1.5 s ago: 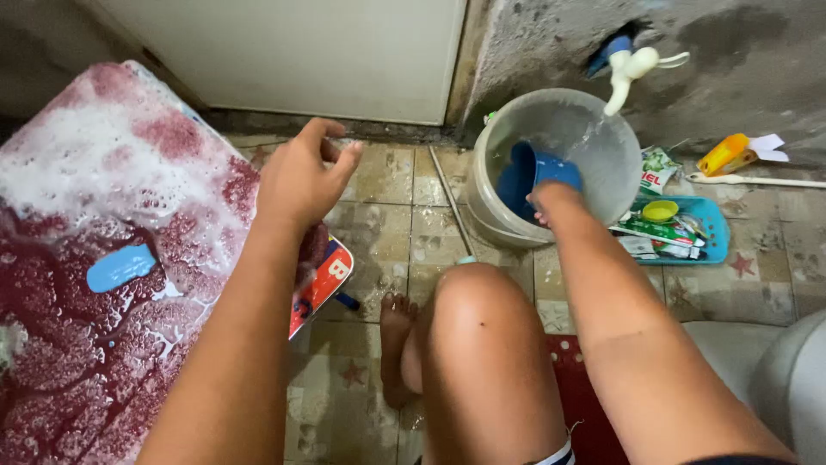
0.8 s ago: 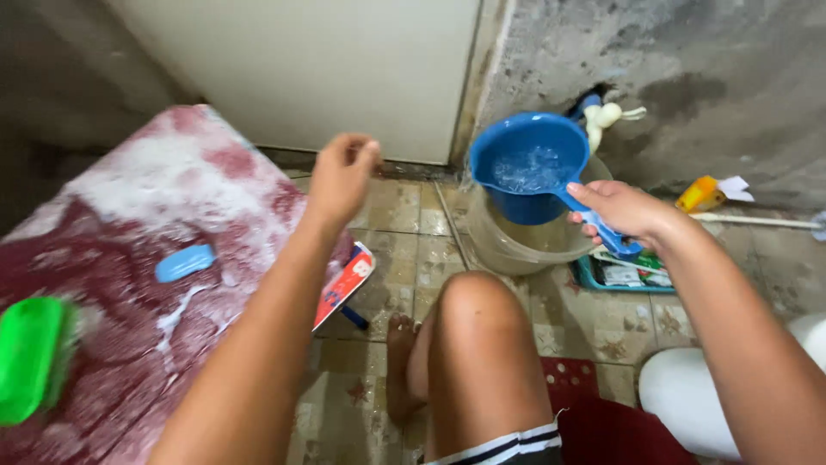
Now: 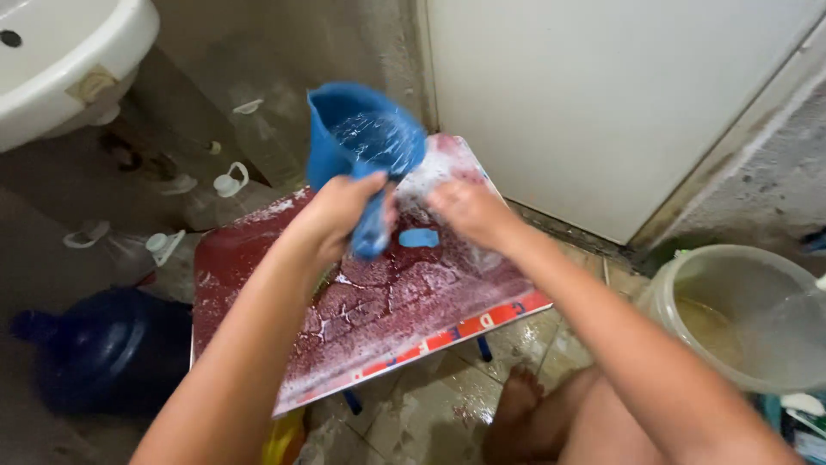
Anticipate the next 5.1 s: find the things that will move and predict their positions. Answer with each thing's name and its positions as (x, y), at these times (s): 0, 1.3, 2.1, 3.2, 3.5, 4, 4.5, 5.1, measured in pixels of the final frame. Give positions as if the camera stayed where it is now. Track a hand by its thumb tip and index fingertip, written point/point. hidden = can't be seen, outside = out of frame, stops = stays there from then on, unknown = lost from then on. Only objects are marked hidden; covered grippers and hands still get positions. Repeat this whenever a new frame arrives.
blue plastic water dipper: (364, 139) (407, 165) (347, 212) (194, 235) (177, 233) (185, 199) (449, 105) (747, 280)
left hand: (383, 174)/(391, 192) (391, 220)/(381, 235) (313, 286)/(307, 276) (152, 348)/(155, 322) (148, 340)/(147, 330) (203, 276)/(218, 289) (438, 181)/(445, 187) (567, 195)/(559, 194)
right hand: (431, 204)/(432, 206) (463, 222)/(460, 200) (383, 290)/(385, 258) (208, 412)/(203, 367) (240, 295)/(237, 280) (250, 272)/(241, 309) (469, 173)/(468, 185) (785, 321)/(768, 338)

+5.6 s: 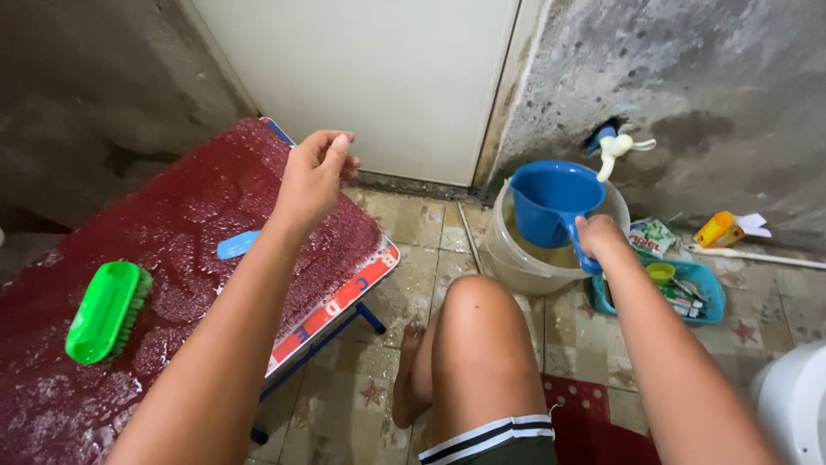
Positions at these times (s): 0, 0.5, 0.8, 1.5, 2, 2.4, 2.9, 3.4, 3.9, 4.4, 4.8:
blue plastic water dipper: (554, 203) (531, 229) stops
green scrub brush: (107, 311) (107, 311) (107, 311) (107, 311) (57, 316) (80, 327) (81, 341) (26, 378) (33, 373) stops
light blue soap bar: (239, 244) (239, 244) (239, 244) (239, 244) (204, 248) (231, 258) (140, 357) (120, 337) (144, 315) (162, 279) (178, 248)
left hand: (343, 139)/(353, 141) (272, 108)/(288, 106) (37, 176)/(57, 159) outside (55, 351)/(19, 325) (71, 357)/(22, 332) (88, 381)/(10, 350) (53, 402)/outside (54, 400)/outside (52, 399)/outside (55, 401)/outside
right hand: (576, 219)/(582, 234) (463, 144)/(472, 118) (319, 128)/(318, 104) (109, 243)/(101, 218) (198, 270)/(185, 238) (220, 266)/(214, 242) (133, 347)/(123, 335) (127, 366)/(116, 336) (157, 318)/(149, 292) (145, 310)/(133, 283) (187, 253)/(191, 224)

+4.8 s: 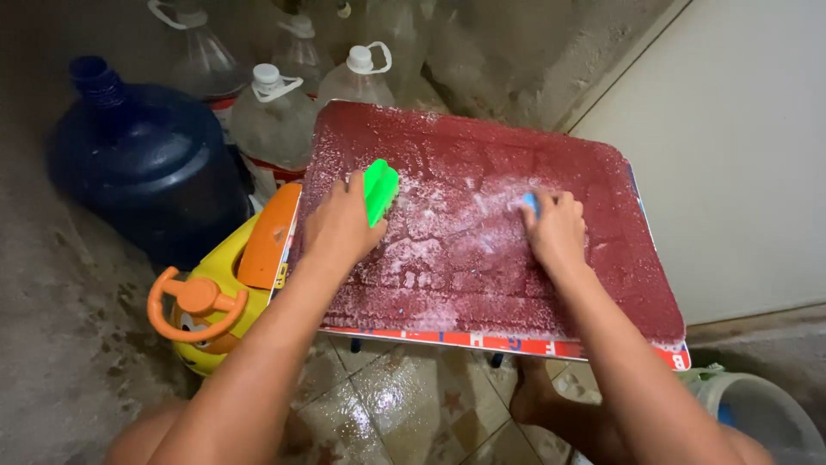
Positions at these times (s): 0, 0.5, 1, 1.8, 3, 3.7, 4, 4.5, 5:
green scrub brush: (377, 194) (377, 195) (374, 198) (357, 185) (367, 191) (363, 192) (367, 191) (366, 185) (347, 178)
light blue soap bar: (530, 203) (543, 214) (564, 204) (456, 170) (502, 144) (488, 145) (472, 142) (471, 150) (466, 132)
left hand: (381, 227)/(358, 182) (379, 228)/(359, 183) (381, 229)/(358, 181) (369, 207)/(344, 152) (369, 212)/(349, 156) (371, 210)/(350, 157) (373, 211)/(351, 156) (370, 205)/(341, 153) (350, 198)/(315, 150)
right hand: (521, 208)/(536, 190) (551, 226)/(549, 199) (481, 192)/(478, 170) (441, 174)/(451, 154) (494, 148)/(504, 129) (427, 157)/(426, 132) (463, 144)/(481, 129) (460, 154)/(471, 131) (464, 127)/(473, 121)

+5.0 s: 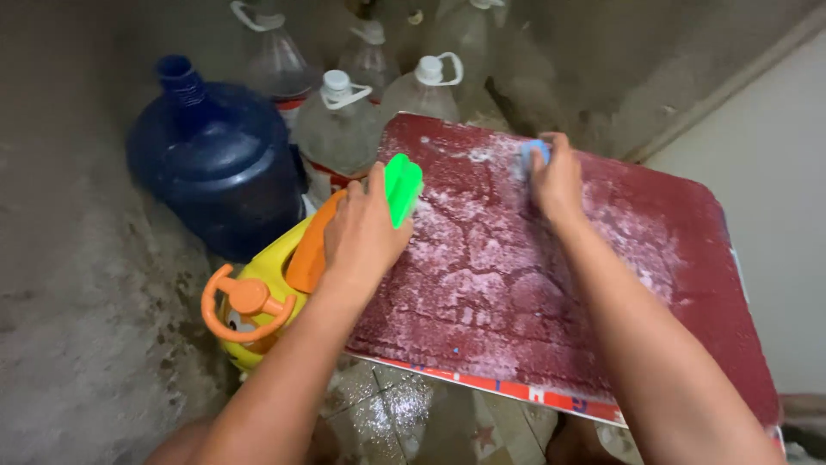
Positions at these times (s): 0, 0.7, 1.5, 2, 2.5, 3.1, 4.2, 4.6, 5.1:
green scrub brush: (400, 191) (404, 198) (405, 200) (408, 197) (397, 176) (391, 186) (383, 177) (382, 168) (380, 165)
light blue soap bar: (536, 155) (510, 172) (475, 194) (477, 143) hidden hidden hidden hidden hidden
left hand: (405, 218)/(376, 164) (405, 230)/(383, 173) (404, 233)/(378, 177) (410, 231)/(382, 179) (403, 208)/(369, 155) (398, 218)/(367, 165) (391, 203)/(359, 171) (393, 196)/(357, 162) (392, 194)/(352, 153)
right hand: (533, 149)/(544, 143) (438, 210)/(427, 191) (454, 201)/(454, 186) (458, 143)/(472, 128) (459, 177)/(443, 144) (416, 134)/(403, 99) (422, 136)/(402, 116) (460, 205)/(437, 179) (410, 241)/(379, 223)

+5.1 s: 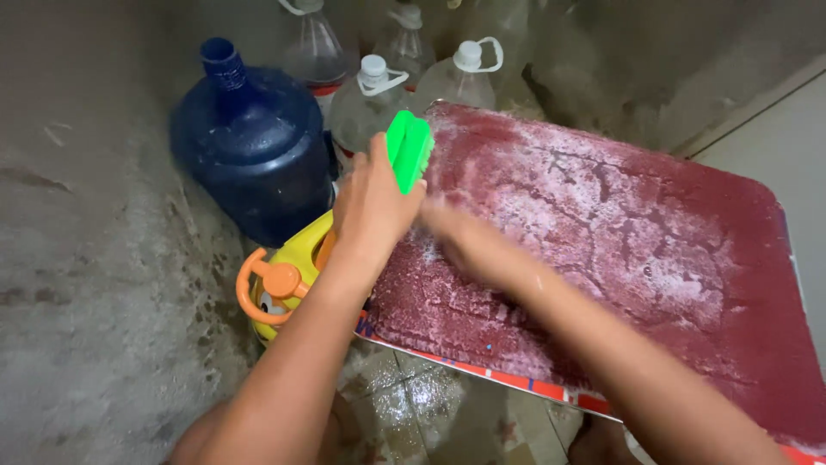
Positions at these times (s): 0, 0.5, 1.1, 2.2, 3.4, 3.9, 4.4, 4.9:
green scrub brush: (408, 152) (407, 208) (424, 212) (553, 253) (655, 282) (648, 280) (649, 279) (655, 280)
light blue soap bar: hidden hidden hidden hidden (733, 304) (682, 333) (703, 308) (731, 332)
left hand: (419, 183)/(380, 140) (421, 240)/(387, 189) (432, 242)/(407, 199) (543, 277)/(535, 238) (642, 305)/(641, 268) stops
right hand: (435, 232)/(404, 212) (446, 302)/(425, 281) (536, 292)/(511, 251) (635, 350)/(616, 314) (735, 329)/(745, 304) (694, 331)/(716, 296) (725, 313)/(725, 287) (763, 334)/(761, 308)

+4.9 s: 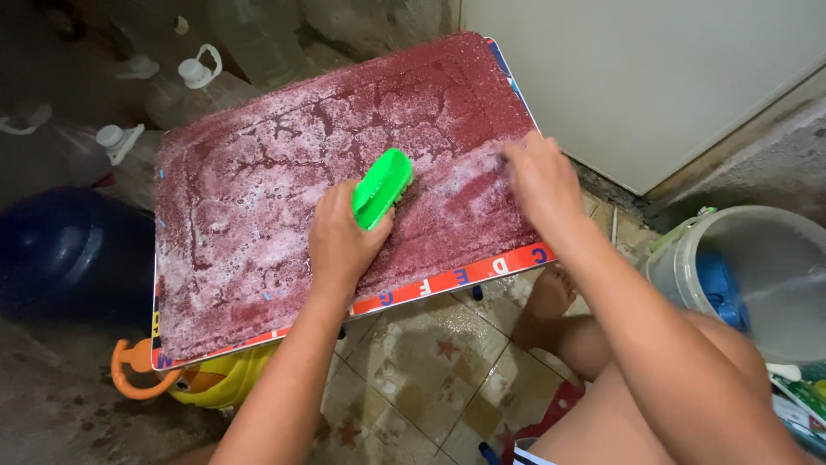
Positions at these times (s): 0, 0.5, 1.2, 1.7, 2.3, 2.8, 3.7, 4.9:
green scrub brush: (382, 189) (382, 188) (381, 187) (382, 189) (385, 176) (392, 151) (389, 155) (394, 151)
light blue soap bar: (491, 185) (520, 191) (544, 174) (559, 163) (518, 159) (484, 155) (454, 127) (444, 147)
left hand: (387, 212)/(360, 187) (389, 211)/(362, 187) (389, 209)/(361, 185) (390, 212)/(362, 188) (392, 195)/(364, 173) (392, 176)/(367, 149) stops
right hand: (516, 170)/(503, 151) (509, 204)/(513, 172) (487, 211)/(484, 177) (554, 160)/(560, 145) (425, 179)/(427, 142) (482, 166)/(492, 143) (460, 140)/(460, 106) (448, 160)/(437, 133)

